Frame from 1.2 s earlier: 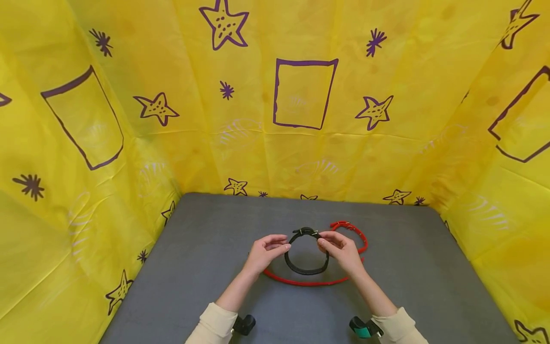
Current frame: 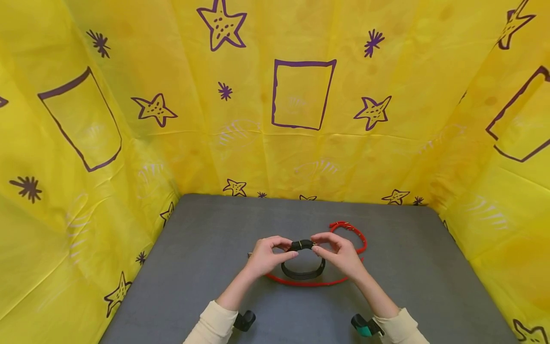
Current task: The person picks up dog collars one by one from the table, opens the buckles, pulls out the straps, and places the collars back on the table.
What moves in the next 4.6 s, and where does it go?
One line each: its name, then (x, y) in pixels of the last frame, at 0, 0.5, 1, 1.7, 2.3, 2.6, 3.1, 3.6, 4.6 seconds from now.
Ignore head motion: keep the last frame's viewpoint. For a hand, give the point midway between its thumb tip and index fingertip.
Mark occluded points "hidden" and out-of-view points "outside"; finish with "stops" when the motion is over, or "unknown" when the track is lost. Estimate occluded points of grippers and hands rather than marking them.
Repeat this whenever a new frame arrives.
right hand: (311, 246) (306, 253) (304, 256) (305, 254) (306, 252) (304, 253) (303, 257) (306, 252) (307, 253)

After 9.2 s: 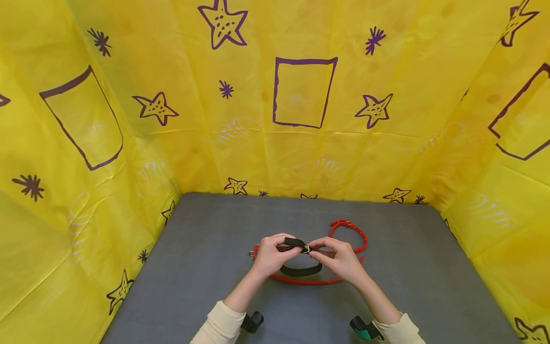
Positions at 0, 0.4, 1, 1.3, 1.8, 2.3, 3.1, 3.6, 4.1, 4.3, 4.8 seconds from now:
left hand: (297, 249) (295, 248) (293, 247) (293, 247) (295, 249) (293, 248) (297, 253) (293, 251) (292, 250) (290, 249) (286, 247)
right hand: (307, 254) (308, 253) (310, 253) (309, 253) (305, 254) (308, 254) (308, 254) (310, 252) (313, 252) (314, 252) (319, 252)

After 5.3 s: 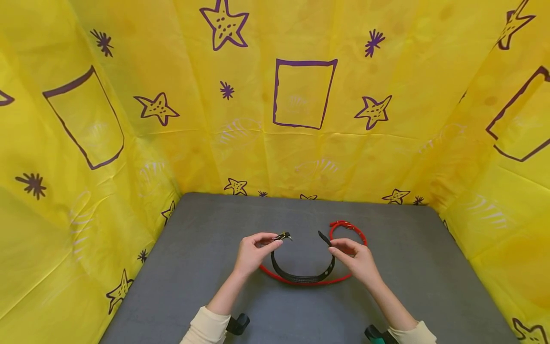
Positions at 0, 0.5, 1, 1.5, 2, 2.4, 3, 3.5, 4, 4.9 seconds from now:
black dog collar: (303, 279) (303, 287) (304, 297) (305, 301) (305, 307) stops
left hand: (275, 243) (263, 243) (254, 255) (248, 268) (246, 280) (245, 288) (245, 290) (245, 290) (245, 288) (246, 267)
right hand: (328, 249) (342, 254) (350, 268) (358, 281) (360, 292) (359, 298) (360, 302) (360, 302) (360, 302) (367, 286)

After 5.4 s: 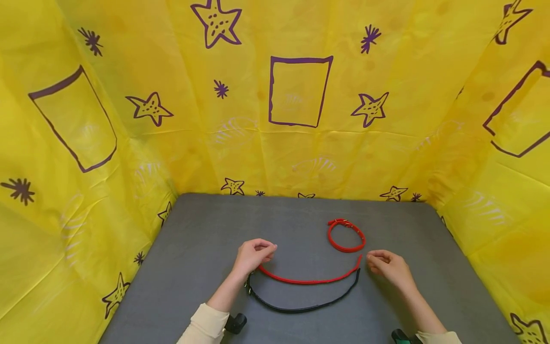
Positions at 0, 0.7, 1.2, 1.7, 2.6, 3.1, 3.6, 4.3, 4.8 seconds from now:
red dog collar: (345, 250) (345, 250) (345, 250) (347, 250) (347, 249) (346, 250) (344, 249) (330, 245) (320, 247)
left hand: (272, 249) (312, 237) (326, 238) (327, 240) (329, 241) (329, 242) (326, 239) (312, 231) (300, 232)
right hand: (366, 258) (361, 241) (364, 238) (365, 239) (364, 241) (363, 241) (360, 238) (348, 232) (338, 237)

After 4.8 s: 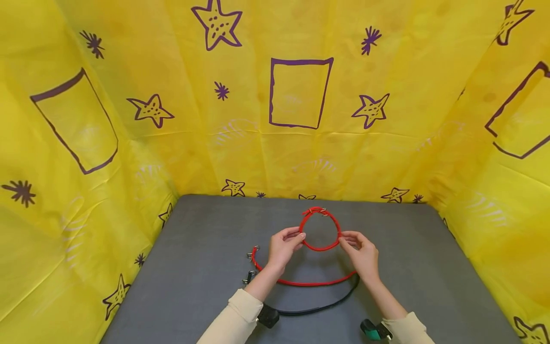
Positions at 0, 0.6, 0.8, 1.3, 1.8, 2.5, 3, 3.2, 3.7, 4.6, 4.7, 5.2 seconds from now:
red dog collar: (321, 248) (315, 261) (315, 267) (312, 275) (308, 276) (307, 275) stops
left hand: (301, 234) (292, 243) (291, 248) (289, 256) (291, 250) (293, 255) (295, 257) stops
right hand: (339, 238) (337, 240) (332, 244) (329, 251) (325, 254) (323, 254) (316, 253) (315, 256) (312, 258) stops

